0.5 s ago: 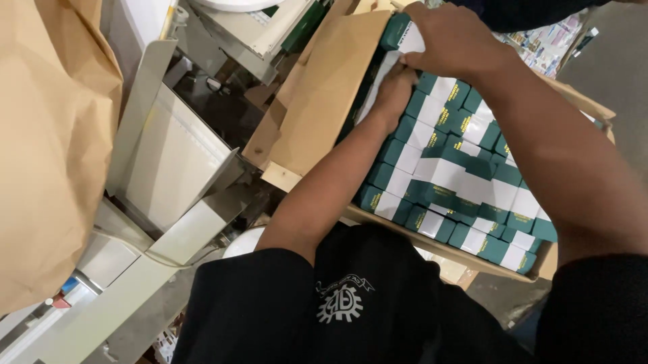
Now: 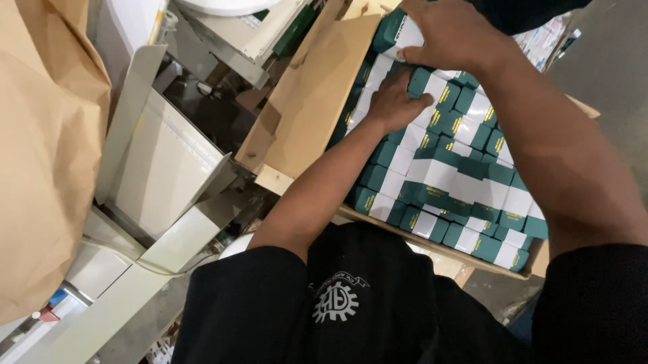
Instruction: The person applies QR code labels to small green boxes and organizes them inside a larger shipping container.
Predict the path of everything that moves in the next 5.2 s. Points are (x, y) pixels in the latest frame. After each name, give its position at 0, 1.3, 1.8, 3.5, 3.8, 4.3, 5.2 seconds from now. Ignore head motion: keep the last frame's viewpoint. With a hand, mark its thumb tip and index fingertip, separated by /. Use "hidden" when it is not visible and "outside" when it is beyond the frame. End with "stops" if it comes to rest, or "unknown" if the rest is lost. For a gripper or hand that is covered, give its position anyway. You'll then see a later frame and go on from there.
green bundle with white paper band: (436, 179) (436, 179) (436, 179) (436, 179) (436, 179) (430, 149) (408, 59)
left hand: (431, 99)/(413, 66) (412, 88)/(390, 62) (411, 80)/(387, 59) (383, 60)/(408, 28) (383, 57)/(414, 28) (418, 139)/(396, 105) (375, 85)/(352, 21)
right hand: (403, 53)/(396, 0) (406, 57)/(407, 22) (400, 59)/(403, 26) (451, 210)/(476, 145) (457, 209)/(472, 147) (426, 190)/(443, 109) (400, 85)/(418, 35)

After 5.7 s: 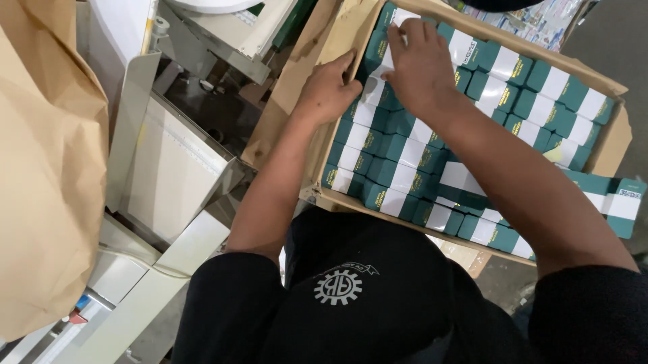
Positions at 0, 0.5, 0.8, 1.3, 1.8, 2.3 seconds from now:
green bundle with white paper band: (388, 53) (404, 58) stops
green bundle with white paper band: (461, 178) (461, 178) (461, 178) (461, 178) (458, 175) (438, 146)
left hand: (357, 84)/(353, 54) (386, 80)/outside (387, 79)/(417, 7) (365, 92)/(375, 26) (359, 117)/(327, 64) (349, 114)/(339, 84)
right hand: (386, 78)/(391, 25) (429, 73)/(438, 15) (488, 189)/(490, 121) (493, 228)/(478, 160) (470, 214)/(451, 157) (441, 176)/(446, 117)

